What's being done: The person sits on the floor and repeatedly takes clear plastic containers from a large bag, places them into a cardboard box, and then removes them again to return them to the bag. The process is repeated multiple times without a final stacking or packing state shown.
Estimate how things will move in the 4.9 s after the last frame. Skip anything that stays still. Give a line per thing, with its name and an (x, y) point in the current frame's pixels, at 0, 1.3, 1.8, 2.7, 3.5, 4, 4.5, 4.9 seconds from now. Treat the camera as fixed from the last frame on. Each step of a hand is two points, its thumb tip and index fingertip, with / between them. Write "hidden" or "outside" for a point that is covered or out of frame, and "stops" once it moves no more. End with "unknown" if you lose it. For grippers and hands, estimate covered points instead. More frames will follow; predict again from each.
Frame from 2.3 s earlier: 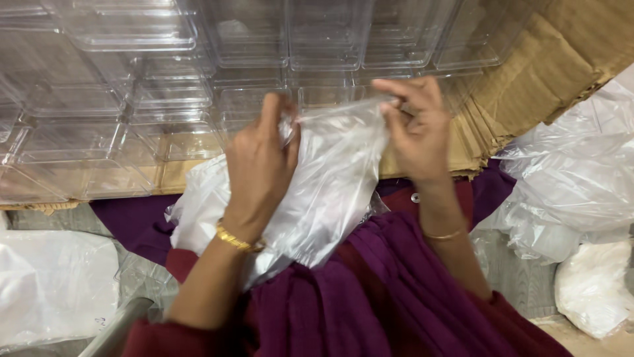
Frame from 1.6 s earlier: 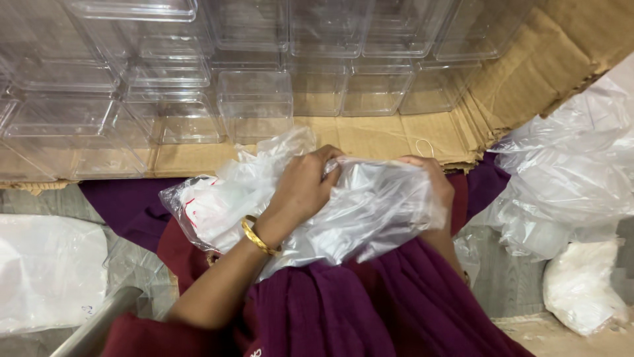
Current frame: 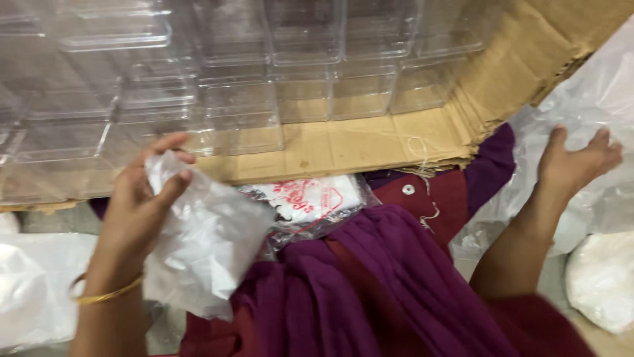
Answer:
bunch of thin plastic bags: (203, 238) (199, 249) (194, 260) (172, 264) (200, 253) (195, 242) (191, 229) (191, 226)
clear plastic container: (241, 117) (241, 117) (241, 117) (292, 241) (521, 221) hidden hidden hidden
clear plastic container: hidden hidden hidden (166, 131) (168, 135) (184, 133) (228, 121) (243, 118)
thin clear plastic bag: hidden hidden (258, 223) (298, 233) (518, 218) hidden hidden hidden
left hand: (191, 173)/(190, 146) (204, 166)/(223, 173) (187, 184)/(202, 202) (222, 182)/(233, 180) (196, 168)/(154, 136) (200, 163)/(134, 134) (226, 139)/(185, 113) (192, 132)/(178, 127)
right hand: (556, 107)/(625, 108) (254, 166)/(253, 158) (270, 168)/(265, 181) (296, 188)/(289, 163) (485, 177)/(490, 186) outside (207, 54)/outside (317, 131)/(318, 80)

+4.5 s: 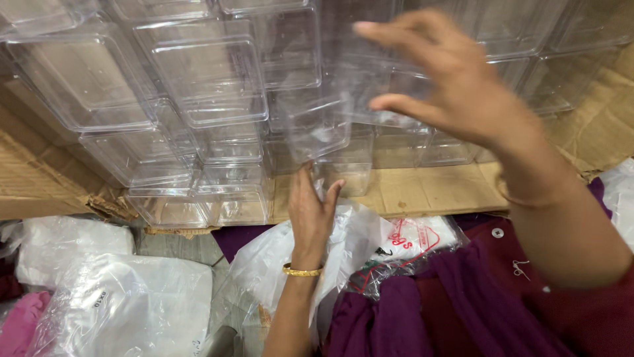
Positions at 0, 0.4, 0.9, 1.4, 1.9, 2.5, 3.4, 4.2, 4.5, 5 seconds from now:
bunch of thin plastic bags: (307, 258) (315, 254) (309, 264) (305, 269) (292, 288) (342, 261) (369, 271) (388, 233) (367, 246) (377, 244)
clear plastic container: hidden hidden hidden (466, 153) (486, 156) (486, 156) (486, 156) (487, 207) (487, 214) (499, 225)
clear plastic container: hidden (425, 159) (441, 158) (407, 158) (425, 160) stops
clear plastic container: (344, 167) (363, 164) (379, 160) (351, 164) (355, 164) (375, 162) stops
clear plastic container: (317, 124) (317, 124) (308, 158) (280, 186) (294, 181) (315, 165) stops
thin clear plastic bag: hidden hidden hidden hidden hidden (366, 232) (408, 255) (510, 259) (492, 284) (507, 277)
left hand: (341, 181)/(310, 160) (322, 175)/(310, 170) (300, 183)/(263, 155) (331, 199)/(311, 157) (286, 203)/(271, 179) (340, 188)/(341, 174) (401, 196)/(396, 212) (474, 202)/(482, 190) (449, 228)/(448, 201) (479, 231)/(467, 182)
right hand: (382, 119)/(377, 38) (424, 176)/(432, 135) (410, 172)/(407, 147) (420, 176)/(414, 156) (310, 201)/(299, 166) (375, 216)/(373, 204) (457, 229)/(449, 239) (552, 214)/(542, 200) (548, 234)/(543, 220) (553, 241)/(552, 218)

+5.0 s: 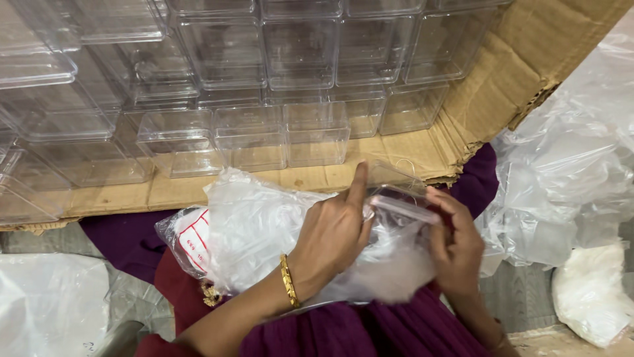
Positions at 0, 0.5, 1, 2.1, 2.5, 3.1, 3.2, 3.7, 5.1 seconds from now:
bunch of thin plastic bags: (263, 228) (272, 215) (284, 202) (290, 237) (265, 231) (267, 239) (270, 243) (248, 234) (251, 236)
clear plastic container: (398, 198) (393, 231) (402, 311) hidden hidden hidden hidden hidden hidden
clear plastic container: (317, 134) (317, 134) (317, 134) (317, 134) (317, 134) (317, 134) (317, 134) (317, 134) (363, 213)
thin clear plastic bag: (391, 253) (384, 238) (402, 287) hidden hidden hidden hidden hidden hidden
thin clear plastic bag: hidden hidden hidden (389, 212) (363, 223) (356, 216) (346, 221) (326, 212) (366, 220)
left hand: (368, 207)/(358, 156) (358, 186)/(366, 175) (399, 179)/(395, 172) (371, 197)/(378, 195) (341, 200)/(351, 183) (326, 186)/(337, 200) (307, 180)/(319, 194) (288, 176)/(303, 185) (326, 194)/(338, 182)
right hand: (437, 214)/(436, 192) (431, 197)/(423, 185) (443, 244)/(426, 236) (413, 201)/(407, 193) (366, 196)/(366, 191) (364, 186)/(358, 185) (363, 192)/(356, 200) (334, 190)/(332, 185) (386, 200)/(379, 188)

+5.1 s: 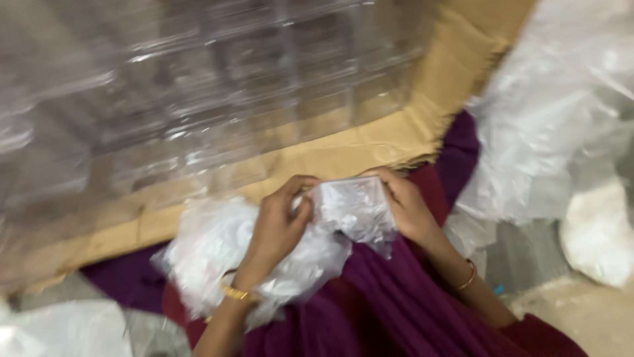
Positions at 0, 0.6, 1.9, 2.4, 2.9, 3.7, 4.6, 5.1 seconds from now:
bunch of thin plastic bags: (243, 253) (357, 139) (121, 291) (197, 296) (134, 301) (203, 277) (199, 291) (151, 326)
red-printed packet of bags: (173, 263) (173, 263) (173, 263) (173, 263) (596, 119) hidden hidden hidden
white packet of bags: (597, 228) (597, 228) hidden (394, 258) (394, 258) (394, 258) (502, 248) (407, 291)
clear plastic container: (352, 206) (444, 263) hidden hidden hidden hidden hidden hidden
thin clear plastic bag: (355, 213) (446, 229) hidden hidden hidden hidden hidden hidden
left hand: (309, 197)/(318, 182) (437, 141)/(446, 132) (238, 310)/(232, 251) (209, 300)/(234, 262) (147, 294)/(151, 260) (191, 186)/(206, 178) (285, 242)/(294, 229) (185, 272)/(171, 278)
right hand: (372, 190)/(363, 179) (468, 248)/(436, 217) unknown

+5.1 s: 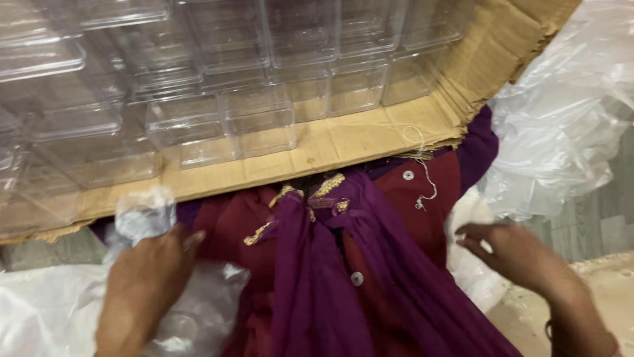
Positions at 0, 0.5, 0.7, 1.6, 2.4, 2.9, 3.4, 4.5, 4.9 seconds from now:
bunch of thin plastic bags: (173, 283) (224, 252) (220, 251) (207, 235) (187, 257) (223, 229) (217, 231) (170, 254) (182, 279)
clear plastic container: (260, 119) (260, 119) (260, 119) (260, 119) (295, 197) (519, 170) hidden hidden hidden
clear plastic container: (190, 131) (190, 131) (190, 131) (190, 131) (190, 131) (190, 131) (190, 131) (190, 130) (277, 207)
thin clear plastic bag: hidden (255, 216) (261, 219) (276, 175) (300, 223) (518, 172) hidden hidden hidden
thin clear plastic bag: hidden hidden hidden hidden hidden hidden (268, 212) (234, 196) (284, 222)
left hand: (210, 232)/(193, 238) (222, 156)/(237, 159) (246, 173)/(250, 167) (236, 154)/(225, 155) (252, 174)/(255, 167) (236, 161)/(252, 145) (257, 169)/(270, 175) (166, 157)/(154, 148) (212, 191)/(216, 175)
right hand: (456, 246)/(451, 232) (263, 189)/(261, 177) (276, 174)/(273, 170) (327, 125)/(321, 127) (323, 161)/(307, 166) (514, 160)/(511, 157) (293, 184)/(288, 179) (245, 120)/(229, 116) (303, 165)/(289, 153)

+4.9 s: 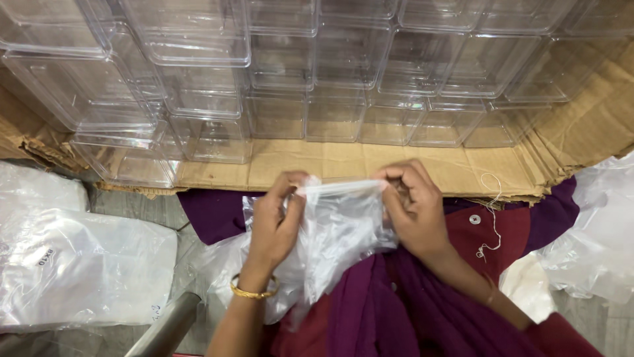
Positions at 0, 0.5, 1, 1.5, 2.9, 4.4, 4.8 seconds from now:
bunch of thin plastic bags: (253, 263) (272, 244) (355, 220) (366, 224) (358, 213) (377, 247) (371, 247)
clear plastic container: (342, 218) (378, 274) (608, 262) hidden hidden hidden hidden
clear plastic container: hidden hidden hidden hidden (453, 126) (573, 234) (535, 228)
thin clear plastic bag: (339, 233) (372, 258) (608, 257) hidden hidden hidden hidden
thin clear plastic bag: hidden hidden hidden hidden (450, 170) (561, 232) (517, 226)
left hand: (295, 190)/(302, 176) (349, 170)/(355, 161) (373, 137)/(382, 125) (393, 144)/(401, 139) (423, 131)/(434, 103) (446, 205)/(438, 196) (430, 205)/(425, 199)
right hand: (384, 187)/(375, 173) (402, 208)/(376, 210) (628, 235)/(619, 236) (579, 240)/(611, 183) (484, 130)/(484, 105) (507, 218)/(508, 181) (511, 211)/(500, 180)

